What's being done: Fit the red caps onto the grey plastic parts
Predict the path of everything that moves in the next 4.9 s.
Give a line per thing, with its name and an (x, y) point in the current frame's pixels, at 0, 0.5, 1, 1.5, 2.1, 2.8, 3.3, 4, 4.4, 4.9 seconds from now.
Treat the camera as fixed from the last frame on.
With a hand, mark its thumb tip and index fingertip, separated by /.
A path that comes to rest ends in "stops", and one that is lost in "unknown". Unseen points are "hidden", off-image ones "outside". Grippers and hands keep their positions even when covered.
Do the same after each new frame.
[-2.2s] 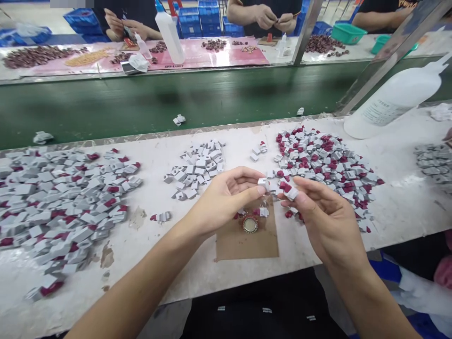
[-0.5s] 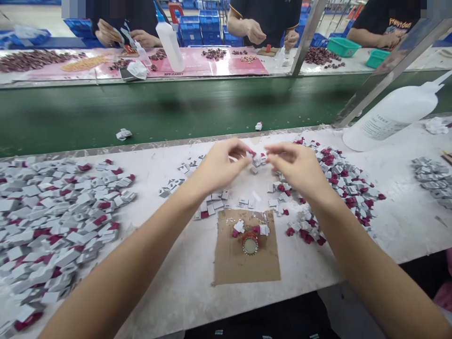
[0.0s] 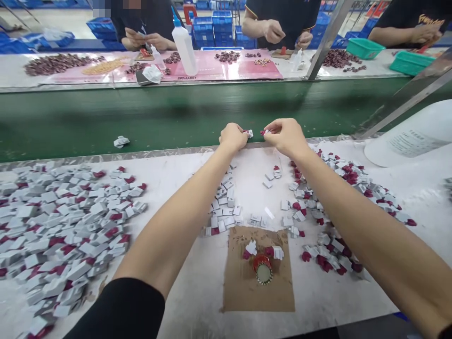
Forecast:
grey part with red cap: (249, 134) (234, 158) stops
small grey plastic block: (250, 171) (228, 159) stops
grey part with red cap: (266, 133) (321, 262) outside (288, 330) hidden (319, 237) (257, 132) (159, 168) stops
small grey plastic block: hidden hidden hidden (259, 197) (310, 231) (297, 215) (251, 200) (153, 169) stops
grey part with red cap: hidden hidden (357, 174) (357, 174) (357, 174) (357, 174) (295, 129) (318, 200) (312, 306) (284, 326)
left hand: (247, 137)/(245, 134) (265, 185)/(270, 185) (255, 198)/(263, 197) (256, 199)/(261, 199) (311, 233)/(310, 222) (301, 221)/(302, 212) (255, 135)/(254, 130) (305, 192)/(309, 194) (270, 227)/(272, 219) (248, 215)/(254, 213)
right hand: (266, 140)/(262, 135) (306, 236)/(305, 223) (301, 290)/(296, 293) (288, 290)/(281, 295) (334, 239)/(341, 230) (303, 221)/(304, 210) (290, 131)/(287, 125) (313, 191)/(311, 187) (306, 275)/(301, 274) (289, 292)/(277, 296)

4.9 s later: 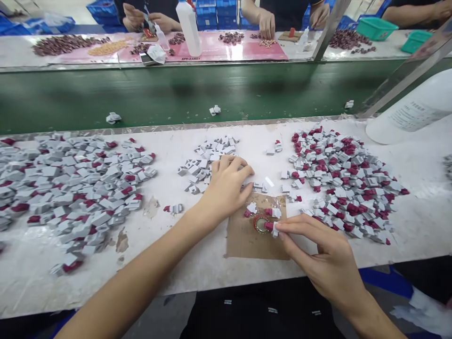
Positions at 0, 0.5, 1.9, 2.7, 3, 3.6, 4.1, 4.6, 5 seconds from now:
grey part with red cap: (273, 227) (295, 207) (316, 180) (352, 158) (334, 164) (323, 174) (246, 111) (237, 105) (225, 96)
small grey plastic block: hidden (264, 173) (267, 166) (298, 158) (302, 161) (304, 173) (271, 144) (242, 117) (220, 98)
grey part with red cap: (349, 105) (349, 105) (349, 105) (349, 105) (349, 105) (349, 105) (349, 105) (251, 87) (314, 130)
left hand: (247, 182)/(253, 181) (265, 177)/(265, 175) (266, 169)/(269, 169) (303, 163)/(299, 161) (306, 167)/(299, 165) (309, 182)/(298, 178) (249, 118)/(248, 116) unknown
right hand: (281, 233)/(270, 232) (298, 215)/(297, 211) (316, 183)/(312, 182) (329, 169)/(330, 166) (318, 173)/(320, 167) (308, 180)/(309, 175) (267, 114)/(259, 108) (251, 112)/(247, 101) (292, 147)/(300, 134)

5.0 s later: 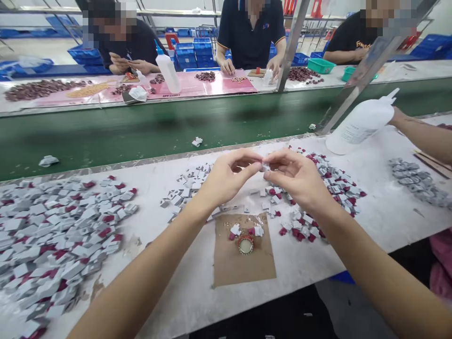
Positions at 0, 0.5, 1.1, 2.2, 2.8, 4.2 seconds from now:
grey part with red cap: (266, 167) (273, 229) (254, 253) (255, 247) (270, 216) (253, 213)
small grey plastic block: hidden hidden hidden (221, 214) (243, 198) (249, 210)
left hand: (265, 165)/(266, 163) (247, 211)/(254, 203) (231, 203)/(235, 204) (220, 214)/(220, 215) (244, 190)/(249, 185) (260, 212)/(259, 209)
right hand: (260, 174)/(265, 162) (276, 224)/(276, 220) (266, 254)/(259, 256) (266, 247)/(263, 249) (277, 210)/(279, 205) (263, 211)/(265, 208)

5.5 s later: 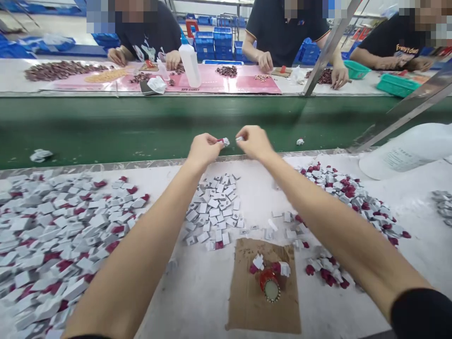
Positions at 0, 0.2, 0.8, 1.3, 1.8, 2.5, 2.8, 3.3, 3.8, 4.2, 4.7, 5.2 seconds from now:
grey part with red cap: (224, 142) (235, 148) (114, 169) stops
grey part with red cap: (239, 139) (279, 162) (300, 298) (300, 312) (334, 302) (354, 312) (347, 323) (214, 183) (234, 146) (248, 148) (161, 172) (161, 172)
small grey plastic block: hidden hidden hidden (263, 234) (296, 263) (328, 287) (316, 283) (217, 185) (198, 181) (180, 178) (155, 173) (155, 173)
grey part with red cap: (300, 142) (300, 142) (300, 142) (300, 142) (300, 142) (300, 142) (300, 142) (300, 142) (255, 145) (311, 245) (292, 296) (291, 294)
left hand: (228, 141)/(221, 146) (233, 146)/(231, 151) (241, 197)/(241, 195) (266, 230)/(258, 219) (297, 256)/(284, 237) (319, 265)/(308, 247) (307, 262)/(305, 252) (222, 184)/(218, 173) (237, 151)/(232, 146) (246, 157)/(244, 150) (238, 188)/(237, 186) (265, 231)/(261, 227)
right hand: (241, 146)/(234, 142) (273, 167)/(273, 162) (299, 286)/(296, 282) (298, 300)/(295, 297) (314, 273)/(312, 266) (318, 255)/(313, 246) (307, 261)/(300, 248) (236, 165)/(230, 160) (248, 146)/(253, 145) (312, 253)/(307, 241) (299, 295)/(297, 290) (297, 297)/(292, 291)

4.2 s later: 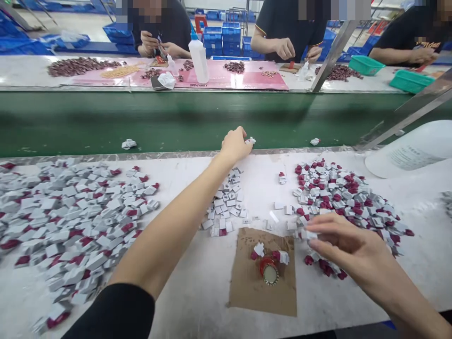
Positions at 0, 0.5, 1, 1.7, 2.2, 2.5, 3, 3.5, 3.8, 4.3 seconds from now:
grey part with red cap: (251, 141) (170, 158) stops
small grey plastic block: (187, 165) (165, 160) stops
grey part with red cap: (308, 234) (289, 281) (288, 281) (313, 268) (327, 251) (317, 251) (291, 243) (220, 174) (235, 144) (259, 142)
small grey plastic block: hidden hidden (254, 214) (268, 229) (297, 232) (295, 233) (276, 226) (223, 176) hidden hidden
grey part with red cap: (314, 141) (314, 141) (314, 141) (314, 141) (314, 141) (314, 141) (314, 141) (314, 141) (248, 136) (303, 182)
left hand: (249, 152)/(248, 145) (240, 180)/(240, 178) (264, 219)/(261, 216) (282, 242)/(276, 231) (314, 249)/(308, 233) (308, 248)/(307, 235) (286, 240)/(284, 232) (227, 176)/(225, 168) (237, 150)/(235, 146) (259, 145)/(256, 139)
right hand: (308, 241)/(304, 231) (294, 279)/(292, 276) (292, 281)/(288, 276) (308, 263)/(303, 256) (320, 237)/(308, 229) (311, 239)/(305, 233) (283, 240)/(279, 227) (233, 147)/(222, 138) (242, 140)/(241, 135) (299, 183)/(297, 175)

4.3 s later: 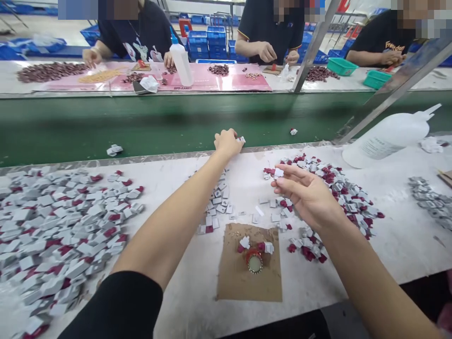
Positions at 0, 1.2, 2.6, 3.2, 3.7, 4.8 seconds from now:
grey part with red cap: (242, 140) (212, 147) stops
grey part with red cap: (277, 173) (266, 270) (288, 250) (288, 238) (253, 218) (187, 119)
small grey plastic block: hidden hidden (263, 256) (278, 241) (244, 220) hidden
left hand: (243, 144)/(240, 138) (220, 176)/(223, 178) (260, 250)/(258, 241) (284, 238)/(279, 226) (253, 213)/(254, 207) (192, 127)/(187, 123)
right hand: (274, 175)/(275, 168) (275, 276)/(269, 276) (290, 249)/(293, 243) (289, 234)/(292, 228) (256, 208)/(255, 205) (197, 142)/(197, 139)

